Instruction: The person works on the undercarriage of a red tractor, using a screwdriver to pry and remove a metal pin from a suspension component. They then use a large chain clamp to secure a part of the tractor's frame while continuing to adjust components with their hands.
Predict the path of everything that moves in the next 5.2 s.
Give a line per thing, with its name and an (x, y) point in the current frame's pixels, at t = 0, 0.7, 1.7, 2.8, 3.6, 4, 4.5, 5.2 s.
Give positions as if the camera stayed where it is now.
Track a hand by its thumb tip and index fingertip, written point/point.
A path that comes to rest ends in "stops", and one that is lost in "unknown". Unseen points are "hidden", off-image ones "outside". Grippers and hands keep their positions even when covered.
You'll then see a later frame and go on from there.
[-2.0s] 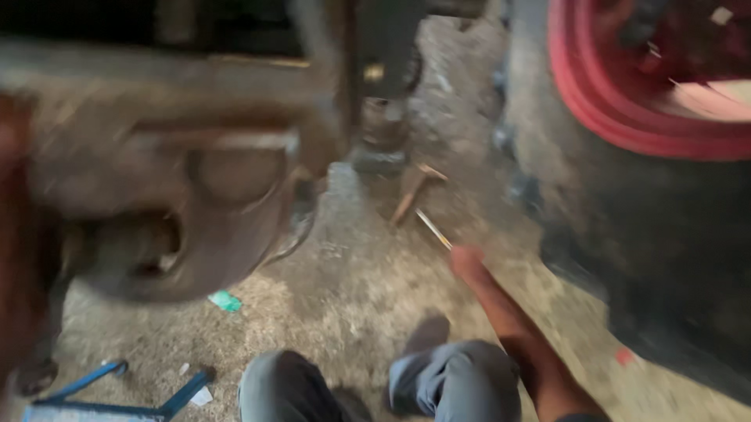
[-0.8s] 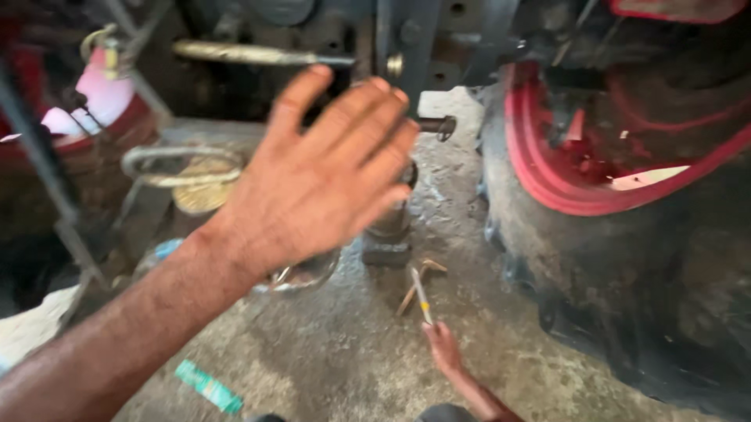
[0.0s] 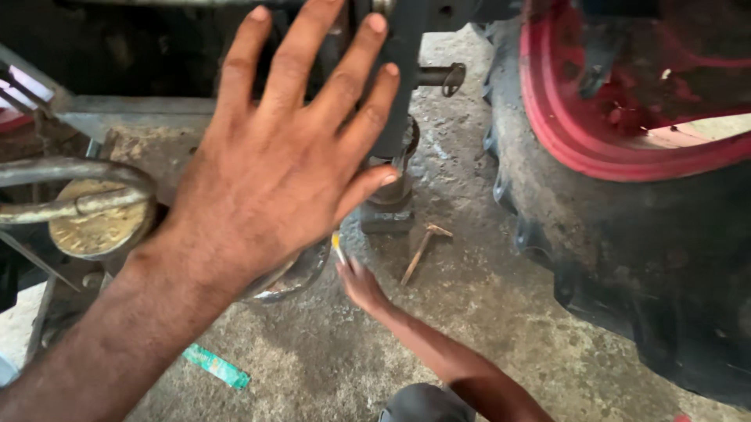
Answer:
metal rod with yellow band: (337, 244) (374, 275) stops
crumpled grey rag: hidden (401, 158) (416, 110) (421, 124) (413, 109) (392, 158) stops
left hand: (393, 176)/(380, 72) (370, 172)/(347, 95) (369, 164)/(354, 102) (361, 144)/(349, 92) (362, 156)/(353, 96) (368, 155)/(354, 101) (365, 155)/(354, 102) (363, 159)/(350, 107)
right hand: (341, 261)/(345, 272) (385, 175)/(390, 196) (411, 121)/(416, 114) (398, 146)/(407, 149) (396, 131)/(404, 135) (405, 153)/(408, 161) (396, 124)/(404, 126) (391, 121)/(412, 116)

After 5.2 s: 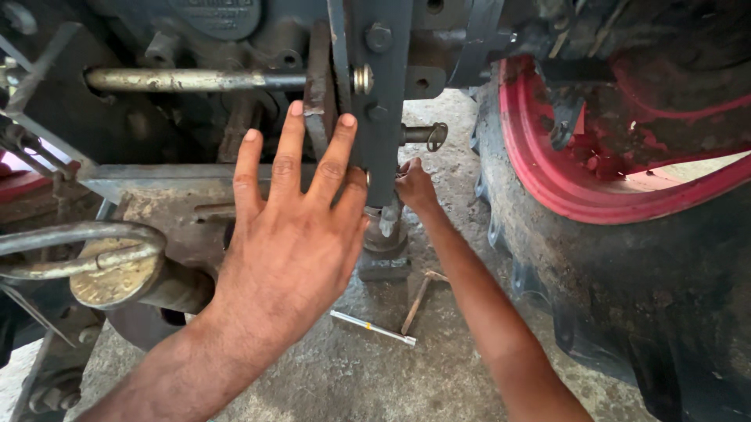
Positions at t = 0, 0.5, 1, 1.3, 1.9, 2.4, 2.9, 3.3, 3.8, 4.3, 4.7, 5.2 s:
metal rod with yellow band: (372, 327) (372, 327) (372, 327) (372, 327) (372, 327) (372, 327) (372, 327) (376, 313) (359, 331) (377, 325) (397, 317) (430, 305)
crumpled grey rag: (391, 212) (385, 213) (391, 198) (389, 198) (397, 202) (373, 257) (495, 235) (482, 273) stops
left hand: (359, 225)/(347, 182) (358, 226)/(346, 180) (356, 223)/(343, 182) (359, 224)/(341, 189) (363, 224)/(344, 191) (364, 229)/(349, 182) (367, 196)/(349, 162) (370, 202)/(360, 176) (363, 208)/(356, 193) (357, 207)/(352, 200) (336, 226)/(343, 203) (315, 235)/(330, 207)
right hand: (388, 175)/(407, 170) (397, 191)/(403, 184) (394, 191)/(400, 185) (395, 180)/(401, 182) (402, 174)/(403, 184) (371, 266)/(368, 262) (484, 245)/(490, 236) (395, 329)/(394, 325) (359, 312)/(359, 318) (293, 262)/(289, 261) (359, 274)/(357, 272) (437, 272)/(440, 267)

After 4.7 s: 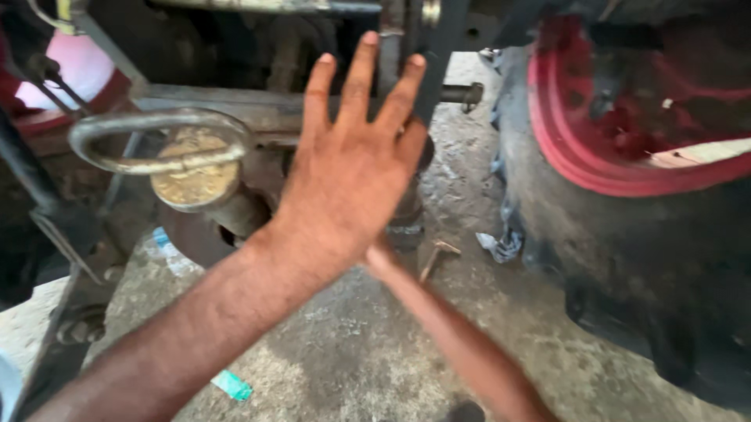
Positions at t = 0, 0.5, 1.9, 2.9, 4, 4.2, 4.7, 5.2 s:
metal rod with yellow band: (419, 270) (459, 255) (410, 241) (388, 226) (425, 231) (431, 232) (411, 234) (446, 184)
left hand: (379, 162)/(389, 140) (358, 169)/(376, 142) (388, 286)/(388, 286) (370, 286)/(370, 282) (353, 292)/(352, 287) (351, 290)/(350, 288) (367, 292)/(366, 287) (359, 296)/(359, 291)
right hand: (372, 240)/(369, 239) (450, 244)/(453, 240) (403, 217)/(407, 226) (386, 200)/(388, 208) (366, 180)/(363, 183) (417, 184)/(418, 184) (403, 200)/(410, 206) (441, 175)/(448, 174)

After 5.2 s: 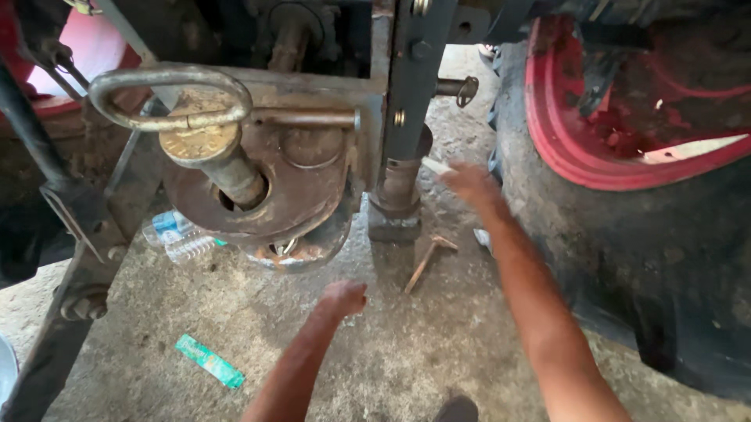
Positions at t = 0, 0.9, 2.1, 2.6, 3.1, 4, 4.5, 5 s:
metal rod with yellow band: (458, 178) (421, 223) (463, 177) (410, 235) (498, 162) (429, 220) (497, 163) (402, 219)
left hand: (362, 301)/(361, 297) (366, 298)/(365, 293) (360, 297)/(359, 293) (381, 295)/(379, 289) (368, 297)/(364, 292) (377, 300)/(374, 297) (360, 296)/(357, 292) (365, 297)/(363, 295)
right hand: (445, 182)/(452, 181) (407, 193)/(410, 200) (458, 176)/(460, 174) (394, 211)/(393, 213) (482, 157)/(478, 148) (417, 202)/(419, 203) (479, 159)/(472, 145) (396, 194)/(401, 197)

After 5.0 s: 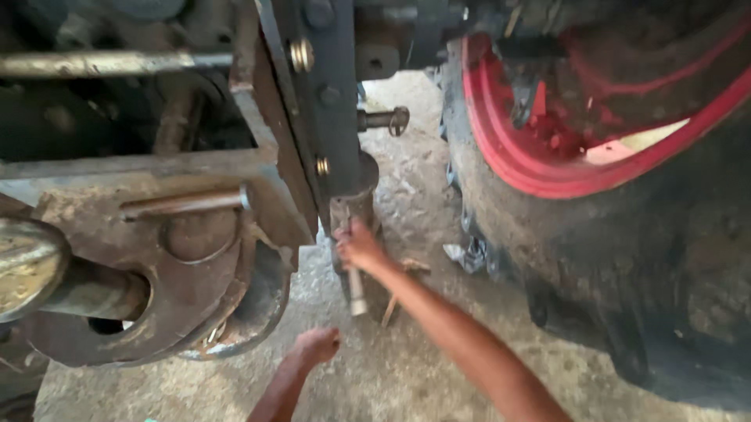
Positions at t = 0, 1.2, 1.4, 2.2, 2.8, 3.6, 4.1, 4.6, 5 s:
metal rod with yellow band: (351, 258) (321, 305) (402, 241) (375, 249) (431, 176) (340, 237) (415, 217) (382, 234) (344, 260)
left hand: (335, 344)/(333, 340) (324, 339)/(319, 340) (310, 343)/(309, 341) (345, 337)/(343, 334) (348, 340)/(346, 336) (358, 336)/(355, 333) (357, 337)/(355, 333) (342, 340)/(340, 336) (355, 338)/(354, 335)
right hand: (338, 234)/(345, 235) (313, 274)/(316, 275) (382, 228)/(388, 223) (369, 229)/(369, 233) (411, 179)/(405, 169) (340, 243)/(338, 241) (408, 227)/(414, 231) (389, 225)/(385, 231) (336, 259)/(334, 266)

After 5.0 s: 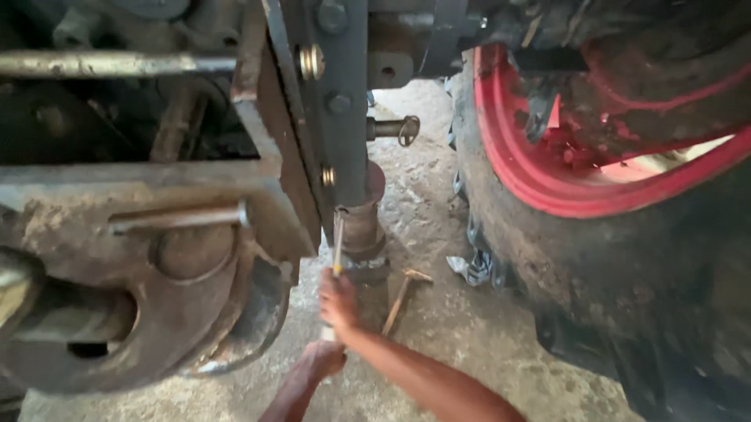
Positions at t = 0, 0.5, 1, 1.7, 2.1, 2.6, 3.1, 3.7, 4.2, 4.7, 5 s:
metal rod with yellow band: (337, 272) (418, 207) (430, 183) (351, 251) (383, 254) (414, 230) (358, 255) (397, 248) (398, 242) (388, 255) (382, 263)
left hand: (342, 353)/(342, 349) (346, 353)/(343, 349) (341, 351)/(340, 348) (341, 350)/(339, 347) (358, 346)/(357, 340) (346, 347)/(343, 342) (350, 349)/(348, 346) (334, 296)/(329, 291) (329, 250)/(319, 242) (330, 252)/(313, 249) (341, 244)/(322, 228)
right hand: (328, 270)/(326, 277) (416, 212)/(418, 206) (423, 188)/(429, 183) (337, 272)/(334, 269) (374, 265)/(377, 276) (417, 246)/(423, 248) (350, 273)/(348, 281) (391, 261)/(394, 271) (400, 255)/(412, 266) (313, 276)/(313, 289) (374, 275)/(375, 286)

